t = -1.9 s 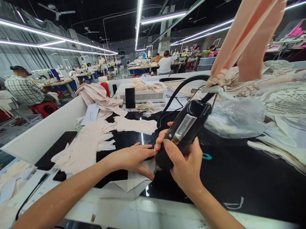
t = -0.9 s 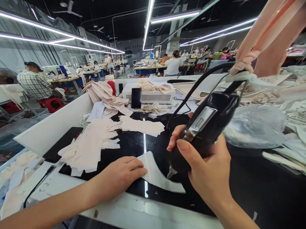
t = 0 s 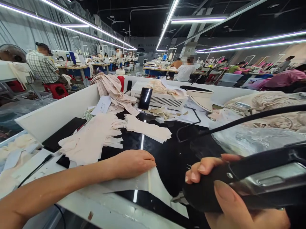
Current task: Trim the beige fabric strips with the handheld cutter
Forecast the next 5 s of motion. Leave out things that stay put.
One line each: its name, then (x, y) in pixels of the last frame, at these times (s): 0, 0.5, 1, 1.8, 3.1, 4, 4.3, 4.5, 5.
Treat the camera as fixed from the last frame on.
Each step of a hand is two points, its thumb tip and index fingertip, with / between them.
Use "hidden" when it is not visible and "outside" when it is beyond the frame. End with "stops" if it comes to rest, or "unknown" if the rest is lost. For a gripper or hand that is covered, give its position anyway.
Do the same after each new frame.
black handheld electric cutter: (253, 183) (233, 151) (211, 129) (222, 135) (224, 141) (251, 153) (300, 187) (298, 191) (282, 176)
beige fabric piece: (146, 183) (145, 184) (146, 187) (148, 185) (147, 183) (145, 182) (137, 175) (134, 173) (135, 173)
left hand: (148, 165)/(152, 168) (149, 167)/(150, 170) (149, 169)/(155, 170) (149, 169)/(153, 170) (151, 179)/(154, 181) (150, 181)/(154, 182) (162, 192)/(163, 191) (161, 195)/(159, 196) (157, 196)/(158, 198)
right hand: (210, 171)/(220, 157) (202, 140)/(216, 133) (180, 126)/(193, 124) (185, 132)/(199, 131) (186, 139)/(199, 136) (200, 147)/(216, 142) (228, 170)/(244, 161) (225, 177)/(239, 165) (216, 165)/(233, 156)

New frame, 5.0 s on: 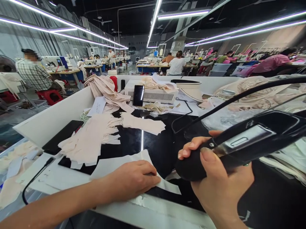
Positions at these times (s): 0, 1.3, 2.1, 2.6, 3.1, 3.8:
black handheld electric cutter: (241, 143) (192, 135) (226, 118) stops
beige fabric piece: (134, 165) (130, 163) (131, 165) (138, 119) (140, 122) (135, 122)
left hand: (155, 182)/(156, 184) (150, 179)/(158, 180) (151, 150)/(149, 153) (134, 105)/(136, 103) (133, 115)/(131, 113) (128, 118)/(126, 114)
right hand: (194, 143)/(209, 134) (170, 134)/(177, 135) (174, 175)/(170, 170) (147, 121)/(144, 122) (148, 114)/(150, 115) (150, 123)/(147, 122)

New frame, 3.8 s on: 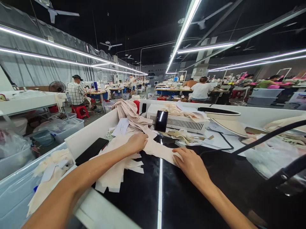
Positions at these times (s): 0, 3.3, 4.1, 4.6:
beige fabric piece: (157, 149) (169, 157) stops
beige fabric piece: hidden (149, 174) (163, 194) (169, 195)
left hand: (149, 144)/(147, 139) (160, 162)/(151, 169) (171, 228)/(169, 213) (173, 218)/(174, 210)
right hand: (176, 154)/(171, 153) (150, 188)/(161, 202) (193, 193)/(171, 183) (264, 207)/(240, 194)

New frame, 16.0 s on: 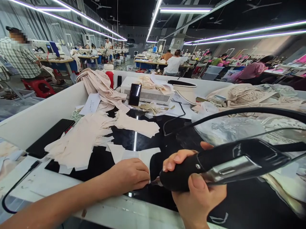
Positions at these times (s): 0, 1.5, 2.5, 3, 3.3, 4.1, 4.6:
black handheld electric cutter: (227, 165) (222, 166) (215, 168) (219, 166) (216, 164) (218, 162) (248, 148)
beige fabric piece: (136, 157) (136, 156) (135, 156) (136, 156) (136, 156) (135, 156) (137, 171)
left hand: (150, 181)/(148, 183) (149, 179)/(149, 182) (146, 180)/(146, 180) (145, 179)/(144, 180) (145, 179)/(144, 180) (148, 180)/(149, 179) (144, 199)/(149, 197)
right hand: (192, 165)/(202, 144) (185, 164)/(203, 144) (186, 164)/(204, 144) (190, 161)/(209, 143) (186, 161)/(205, 142) (181, 161)/(200, 144) (210, 145)/(228, 135)

